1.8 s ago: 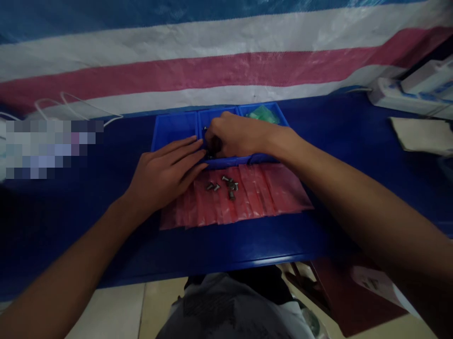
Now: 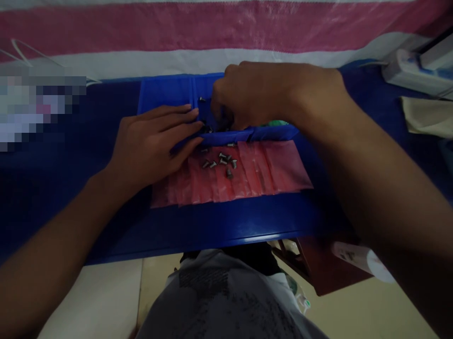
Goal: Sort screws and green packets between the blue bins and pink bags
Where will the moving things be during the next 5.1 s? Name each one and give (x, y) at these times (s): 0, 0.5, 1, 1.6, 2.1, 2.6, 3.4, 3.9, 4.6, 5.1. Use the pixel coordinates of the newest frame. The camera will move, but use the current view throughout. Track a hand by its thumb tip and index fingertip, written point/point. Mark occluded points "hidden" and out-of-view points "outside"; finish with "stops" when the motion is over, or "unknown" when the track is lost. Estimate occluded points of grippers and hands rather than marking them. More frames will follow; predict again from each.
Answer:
handful of dark screws: (226, 119) (214, 121) (209, 122) (222, 107) (211, 159) hidden hidden hidden hidden hidden
left hand: (199, 139)/(206, 127) (196, 139)/(206, 129) (196, 140)/(203, 128) (197, 141)/(204, 129) (191, 137)/(208, 129) (196, 139)/(204, 127) (198, 137)/(203, 132) (200, 138)/(208, 133) (199, 135)/(204, 137) (198, 137)/(206, 129)
right hand: (236, 122)/(228, 125) (226, 116)/(214, 128) (213, 129)/(207, 134) (225, 121)/(215, 126) (224, 148)/(212, 164) (228, 96)/(218, 112) (196, 119)/(192, 123) unknown

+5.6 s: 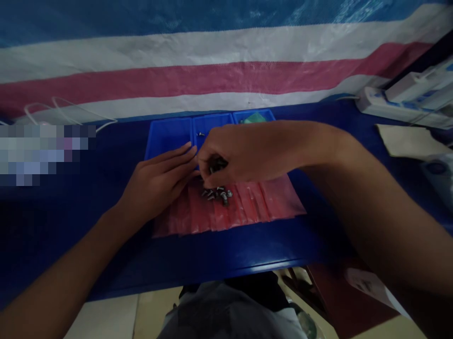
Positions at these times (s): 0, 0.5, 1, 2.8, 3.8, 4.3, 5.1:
handful of dark screws: (218, 157) (216, 176) hidden hidden hidden hidden hidden

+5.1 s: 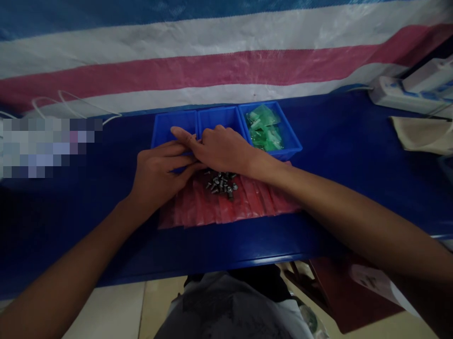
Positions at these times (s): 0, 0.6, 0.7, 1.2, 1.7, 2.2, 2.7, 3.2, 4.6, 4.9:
handful of dark screws: hidden hidden hidden (219, 137) (222, 159) hidden hidden hidden hidden hidden
left hand: (206, 160)/(206, 164) (206, 162)/(208, 157) (207, 162)/(208, 157) (206, 164)/(211, 157) (203, 160)/(208, 159) (202, 163)/(212, 159) (206, 164)/(210, 156) (205, 164)/(210, 157) (205, 162)/(207, 158) (207, 163)/(209, 155)
right hand: (192, 149)/(174, 128) (201, 150)/(184, 130) (199, 146)/(183, 129) (201, 121)/(213, 147) (225, 172)/(229, 184) (218, 166)/(198, 183) (253, 158)/(248, 173) (254, 171)/(246, 187) (185, 141)/(201, 158) (210, 159)/(210, 165)

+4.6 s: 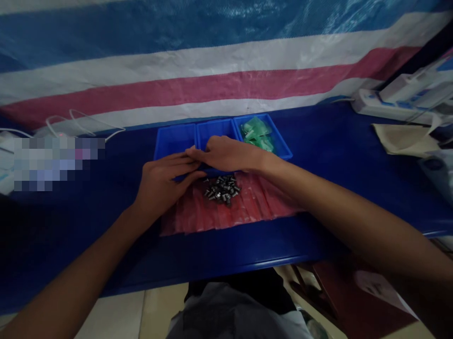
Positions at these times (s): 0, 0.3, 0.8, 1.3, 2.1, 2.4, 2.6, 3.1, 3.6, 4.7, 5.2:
right hand: (187, 153)/(202, 167) (210, 168)/(210, 174) (194, 166)/(217, 164) (181, 165)/(216, 178) (192, 161)/(217, 161) (190, 167)/(216, 163) (189, 167)/(217, 164) (186, 144)/(218, 166) (189, 157)/(213, 165) (203, 151)/(219, 160) (240, 169)/(231, 168)

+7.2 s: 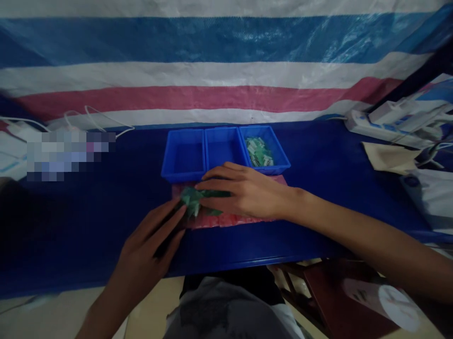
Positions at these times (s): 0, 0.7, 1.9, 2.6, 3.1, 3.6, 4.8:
bunch of green packets: (197, 201) (213, 193) (208, 187) (213, 191) stops
bunch of green packets: (259, 152) (259, 152) (259, 152) (259, 152) (251, 149) (246, 159) (240, 190)
left hand: (176, 228)/(188, 208) (196, 216)/(202, 191) (226, 218)/(239, 207) (238, 218)/(249, 208) (180, 221)/(193, 204) (185, 220)/(183, 197) (233, 229)/(246, 216)
right hand: (209, 206)/(202, 202) (247, 204)/(231, 194) (267, 190)/(256, 183) (259, 162)/(253, 153) (257, 153)/(248, 144) (248, 158)/(234, 164) (274, 179)/(258, 175)

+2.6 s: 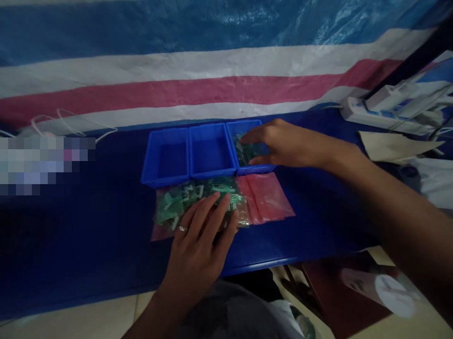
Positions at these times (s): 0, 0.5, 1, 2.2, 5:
bunch of green packets: (248, 151) (240, 148) (223, 167) (226, 196) (227, 191)
left hand: (225, 226)/(236, 215) (162, 234)/(172, 217) (165, 233)/(158, 211) (220, 237)/(233, 224) (204, 259)/(219, 248)
right hand: (248, 162)/(240, 153) (247, 151)/(237, 143) (226, 165)/(211, 172) (262, 181)/(245, 179) (254, 152)/(235, 149)

